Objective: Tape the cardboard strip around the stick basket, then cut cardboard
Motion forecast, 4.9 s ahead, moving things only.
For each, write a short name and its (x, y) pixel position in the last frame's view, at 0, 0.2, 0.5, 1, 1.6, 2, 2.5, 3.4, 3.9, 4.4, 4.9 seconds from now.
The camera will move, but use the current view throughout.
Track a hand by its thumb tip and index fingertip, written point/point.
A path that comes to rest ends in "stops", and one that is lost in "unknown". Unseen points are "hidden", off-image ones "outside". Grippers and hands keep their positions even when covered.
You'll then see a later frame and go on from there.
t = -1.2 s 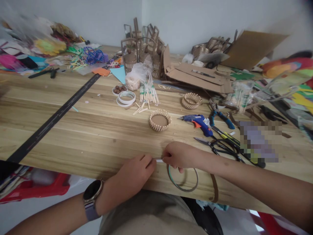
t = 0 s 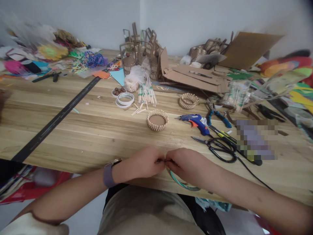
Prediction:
brown cardboard strip: hidden hidden (186, 142) (194, 146) (183, 144) (182, 137) (183, 146) (199, 144) (195, 164) (194, 170) (168, 163)
thin roll of double-sided tape: (185, 178) (183, 171) (182, 168) (186, 162) (196, 171) (192, 172) (198, 176) (252, 170) (245, 160) (191, 175) (188, 179)
left hand: (163, 163)/(161, 171) (161, 162)/(155, 168) (158, 158)/(154, 163) (159, 152)/(156, 160) (159, 145)/(159, 153) (171, 155)/(167, 160) (168, 165)/(159, 168) (170, 149)/(168, 158) (159, 155)/(164, 154) (145, 159)/(148, 161) (149, 166)/(152, 164)
right hand: (170, 161)/(169, 167) (170, 158)/(170, 168) (172, 157)/(165, 165) (174, 163)/(165, 147) (189, 185)/(175, 172) (181, 168)/(175, 162) (184, 169)/(183, 176) (242, 149)/(240, 152) (236, 140)/(236, 147) (171, 159)/(177, 162) (171, 164)/(173, 165)

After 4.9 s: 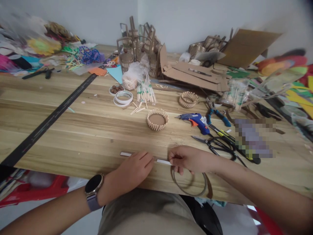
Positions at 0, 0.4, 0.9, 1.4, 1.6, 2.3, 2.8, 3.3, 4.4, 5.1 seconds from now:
brown cardboard strip: (169, 163) (168, 161) (167, 162) (167, 161) (166, 161) (165, 161) (166, 160) (165, 149) (171, 154) (176, 135)
thin roll of double-sided tape: (189, 180) (190, 177) (189, 176) (189, 175) (189, 175) (189, 176) (185, 173) (181, 162) (199, 155) (185, 156)
left hand: (149, 167)/(152, 165) (149, 167)/(154, 163) (148, 167)/(157, 160) (148, 168)/(156, 161) (149, 168)/(156, 161) (154, 167)/(161, 161) (165, 163)/(160, 170) (165, 156)/(159, 161) (159, 154)/(154, 161) (175, 160)/(169, 161)
right hand: (172, 164)/(173, 165) (172, 163)/(173, 165) (171, 163)/(175, 167) (173, 158)/(174, 168) (171, 157)/(172, 162) (170, 159)/(168, 158) (172, 159)/(171, 162) (177, 158)/(170, 159) (200, 157)/(193, 150) (184, 163)/(177, 158)

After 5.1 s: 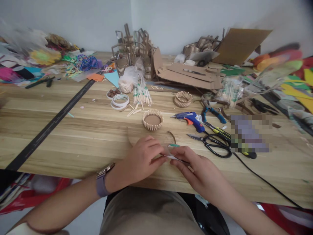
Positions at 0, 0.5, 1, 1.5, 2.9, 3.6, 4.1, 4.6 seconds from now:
brown cardboard strip: (169, 134) (162, 156) (157, 150) (155, 107) (156, 130) (160, 131) stops
thin roll of double-sided tape: (178, 153) (200, 155) (182, 145) (188, 110) (169, 125) (173, 127) (168, 129) (168, 129)
left hand: (168, 157)/(163, 159) (153, 155)/(155, 148) (144, 151)/(143, 155) (133, 109)/(134, 111) (151, 128)/(150, 128) (157, 130)/(153, 132) (159, 132)/(155, 133) (160, 133)/(158, 131)
right hand: (177, 160)/(171, 156) (194, 154)/(188, 156) (182, 153)/(174, 150) (188, 106)/(184, 100) (166, 133)/(165, 124) (166, 134)/(168, 125) (165, 136)/(163, 126) (165, 134)/(164, 127)

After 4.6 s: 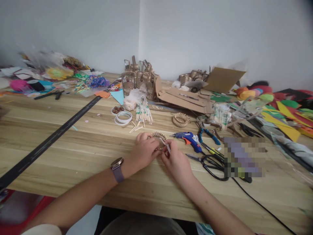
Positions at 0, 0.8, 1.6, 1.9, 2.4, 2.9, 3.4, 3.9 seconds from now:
brown cardboard strip: (160, 149) (180, 133) (162, 176) (156, 183) (161, 186) (140, 180) stops
thin roll of double-sided tape: (168, 148) (211, 142) (182, 171) (194, 168) (212, 205) (192, 201) stops
left hand: (161, 151)/(159, 149) (177, 133)/(181, 133) (143, 178)/(155, 180) (144, 179)/(147, 182) (151, 190)/(154, 191) (153, 198)/(156, 197) (154, 196)/(157, 195) (157, 198)/(161, 192)
right hand: (165, 152)/(165, 145) (202, 149)/(216, 142) (180, 178)/(179, 172) (189, 174)/(190, 170) (194, 198)/(201, 204) (173, 192)/(182, 195) (173, 189)/(180, 195) (173, 186)/(180, 193)

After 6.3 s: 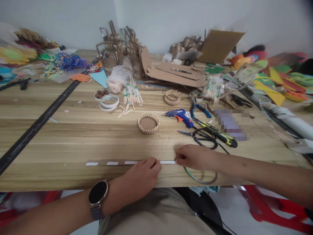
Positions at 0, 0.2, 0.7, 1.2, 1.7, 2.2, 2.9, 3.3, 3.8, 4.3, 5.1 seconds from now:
brown cardboard strip: (136, 163) (136, 162) (127, 162) (135, 166) (121, 161) (95, 170) (129, 108) (164, 130) (162, 133) (168, 137) (128, 131)
thin roll of double-sided tape: (201, 172) (200, 172) (199, 173) (198, 175) (193, 165) (193, 159) (194, 149) (184, 154) (179, 153) (202, 137) (206, 117)
left hand: (153, 177)/(154, 172) (153, 176)/(154, 170) (152, 172)/(154, 171) (169, 177)/(167, 166) (158, 159)/(159, 156) (164, 151)/(162, 157) (133, 117)/(135, 123) (164, 132)/(164, 138) (168, 134)/(164, 139) (167, 137)/(165, 143) (162, 141)/(158, 149)
right hand: (178, 160)/(182, 164) (176, 160)/(181, 163) (175, 160)/(181, 163) (177, 160)/(181, 163) (180, 155)/(179, 159) (176, 149)/(177, 152) (187, 148)/(186, 149) (178, 152)/(181, 135) (182, 148)/(176, 135) (195, 130)/(191, 131) (206, 141)/(194, 131)

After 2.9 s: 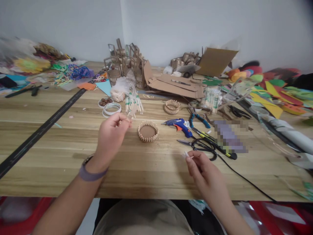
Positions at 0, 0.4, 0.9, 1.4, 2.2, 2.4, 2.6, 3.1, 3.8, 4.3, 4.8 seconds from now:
brown cardboard strip: (130, 116) (162, 138) (161, 141) (166, 145) (128, 138) (126, 138) (130, 139) (133, 137) (135, 136) (156, 143) (160, 137)
thin roll of double-sided tape: (192, 159) (182, 163) (177, 161) (200, 146) (204, 126) stops
black scissors: (198, 147) (198, 147) (198, 147) (198, 147) (197, 144) (196, 149) (200, 150) (176, 153) (179, 147) (184, 146) (182, 167)
left hand: (134, 125)/(135, 130) (162, 140)/(163, 146) (166, 142)/(162, 147) (166, 146)/(164, 151) (161, 149)/(156, 157) (160, 148)/(157, 156) (159, 145)/(156, 153) (163, 144)/(161, 154) (161, 149)/(167, 140) (161, 157)/(165, 156) (164, 143)/(169, 135)
right hand: (185, 157)/(184, 158) (175, 161)/(178, 144) (179, 157)/(174, 143) (193, 139)/(189, 140) (205, 151)/(193, 140) (203, 155)/(190, 143) (194, 156)/(190, 147) (164, 163)/(167, 158) (164, 151)/(171, 147) (172, 145)/(177, 142) (188, 163)/(168, 160)

